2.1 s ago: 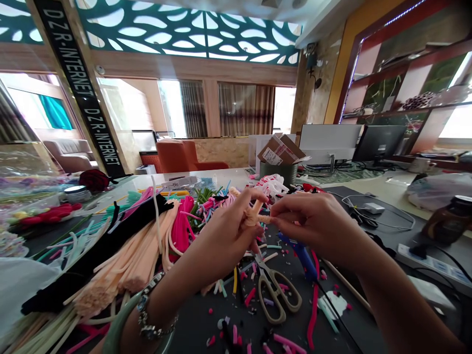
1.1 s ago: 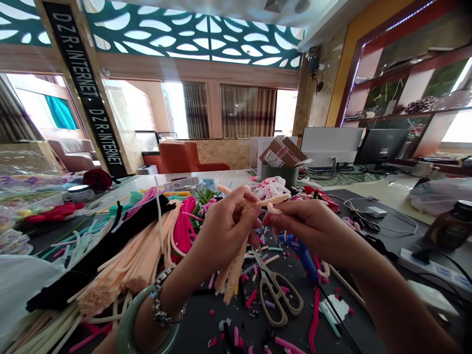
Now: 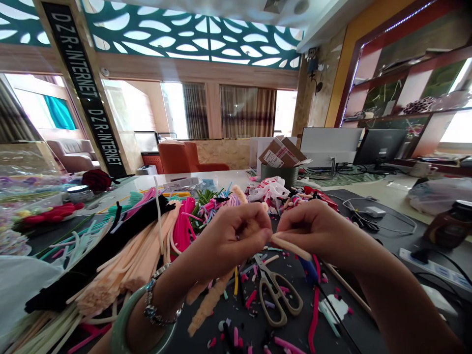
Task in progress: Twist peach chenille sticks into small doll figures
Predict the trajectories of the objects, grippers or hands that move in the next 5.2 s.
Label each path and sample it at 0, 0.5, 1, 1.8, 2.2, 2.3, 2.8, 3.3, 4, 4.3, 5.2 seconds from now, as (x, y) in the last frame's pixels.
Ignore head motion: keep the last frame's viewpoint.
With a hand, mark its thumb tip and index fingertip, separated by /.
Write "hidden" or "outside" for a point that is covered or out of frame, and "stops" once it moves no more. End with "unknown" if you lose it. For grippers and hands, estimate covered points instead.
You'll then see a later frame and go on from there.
peach chenille stick doll figure: (242, 226) (247, 231) (239, 230) (232, 224) (231, 224) (230, 221) (233, 226) (227, 212) (225, 217) (231, 219) (226, 220)
left hand: (274, 233)/(267, 241) (273, 237)/(271, 243) (257, 209)/(255, 217) (257, 226)/(251, 232) (250, 208)/(246, 213) (246, 203)/(242, 210) (252, 230)/(248, 236) (242, 201)/(238, 208) (239, 196)/(238, 203) (250, 219)/(246, 225) (239, 195)/(239, 203)
right hand: (270, 242)/(286, 253) (280, 231)/(285, 247) (265, 227)/(265, 241) (262, 222)/(263, 227) (261, 226)/(255, 227) (258, 228)/(249, 226) (257, 218)/(264, 228) (263, 224)/(260, 237) (252, 232)/(260, 253) (259, 220)/(265, 237) (255, 229)/(266, 255)

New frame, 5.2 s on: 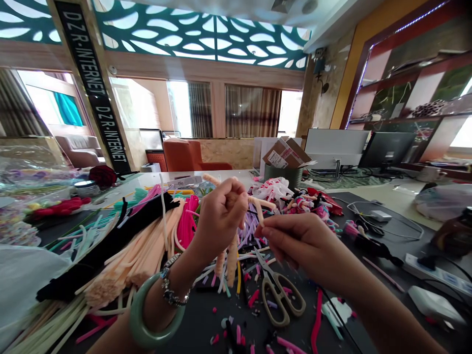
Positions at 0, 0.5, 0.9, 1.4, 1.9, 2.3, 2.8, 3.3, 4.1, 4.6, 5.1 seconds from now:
left hand: (248, 194)/(247, 202) (260, 219)/(255, 224) (250, 200)/(248, 207) (261, 217)/(255, 222) (247, 201)/(246, 209) (256, 206)/(254, 211) (267, 210)/(262, 214) (267, 223)/(259, 227) (269, 220)/(262, 223) (256, 200)/(252, 204) (269, 216)/(263, 218)
right hand: (263, 228)/(273, 254) (275, 215)/(274, 224) (266, 231)/(275, 256) (270, 215)/(270, 226) (261, 226)/(273, 246) (264, 218)/(275, 237) (264, 223)/(273, 242) (274, 222)/(274, 232) (271, 216)/(273, 225) (268, 224)/(267, 238) (278, 208)/(279, 215)

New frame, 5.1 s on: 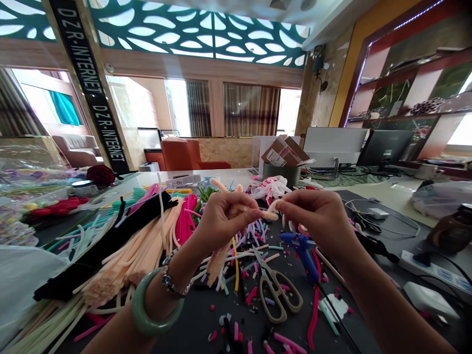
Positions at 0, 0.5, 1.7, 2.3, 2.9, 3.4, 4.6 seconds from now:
peach chenille stick doll figure: (233, 214) (229, 215) (238, 217) (240, 224) stops
left hand: (265, 214)/(259, 216) (255, 203)/(250, 204) (257, 203)/(253, 205) (273, 229)/(268, 232) (262, 210)/(258, 214) (273, 227)/(265, 229) (270, 236)/(261, 237)
right hand: (274, 206)/(275, 213) (266, 223)/(262, 233) (269, 222)/(266, 233) (275, 217)/(271, 217) (272, 225)/(276, 240) (268, 224)/(272, 231) (266, 229)/(268, 234)

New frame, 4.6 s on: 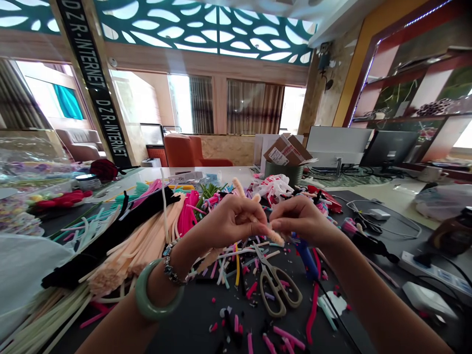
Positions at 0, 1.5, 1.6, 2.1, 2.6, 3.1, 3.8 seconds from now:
peach chenille stick doll figure: (242, 218) (241, 215) (241, 215) (251, 214) (238, 211) (239, 224) (235, 214)
left hand: (272, 231)/(263, 232) (261, 224)/(259, 227) (261, 224)/(259, 228) (263, 224)/(259, 230) (258, 199)/(250, 210) (266, 236)/(258, 245) (258, 198)/(249, 217)
right hand: (268, 224)/(270, 229) (268, 221)/(265, 224) (270, 222)/(265, 225) (273, 221)/(281, 236) (264, 229)/(275, 253) (266, 222)/(273, 230) (255, 222)/(256, 239)

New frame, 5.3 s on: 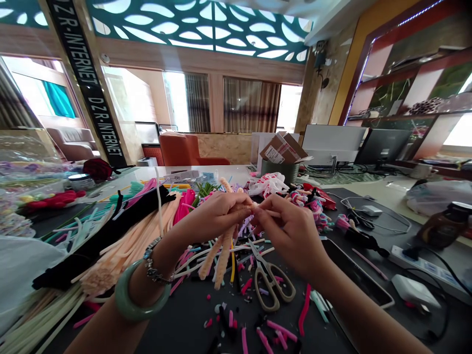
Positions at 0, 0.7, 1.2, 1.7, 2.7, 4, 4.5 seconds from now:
peach chenille stick doll figure: (232, 220) (236, 220) (232, 221) (229, 220) (237, 223) (239, 226) (240, 220)
left hand: (256, 209)/(254, 219) (251, 200)/(247, 209) (242, 204)/(244, 211) (240, 196)/(237, 205) (257, 209)/(252, 219) (258, 223)/(248, 231) (255, 215)/(249, 217)
right hand: (258, 210)/(257, 220) (258, 208)/(258, 217) (256, 215)/(252, 223) (253, 221)/(242, 211) (259, 215)/(263, 227) (261, 219)/(263, 224) (261, 210)/(262, 215)

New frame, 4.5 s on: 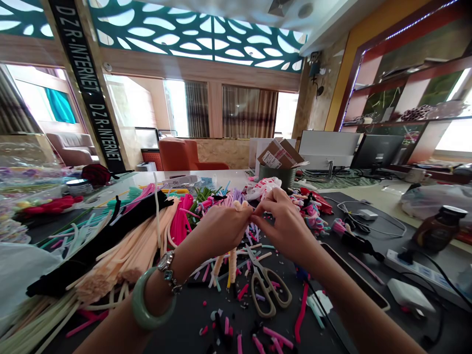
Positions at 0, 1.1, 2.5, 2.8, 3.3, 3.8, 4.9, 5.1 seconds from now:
peach chenille stick doll figure: (236, 224) (239, 222) (248, 209) (247, 211) (244, 217) (243, 221) (231, 215) (230, 214)
left hand: (250, 219)/(245, 222) (249, 209)/(245, 216) (248, 202)/(240, 189) (251, 202)/(250, 206) (250, 202)/(252, 207) (253, 210)/(251, 204) (250, 209)/(242, 220) (250, 207)/(242, 219)
right hand: (256, 215)/(257, 220) (247, 215)/(247, 214) (256, 205)/(261, 210) (254, 206)/(255, 206) (253, 211)/(252, 212) (263, 209)/(255, 208) (252, 214)/(248, 214) (251, 213)/(247, 210)

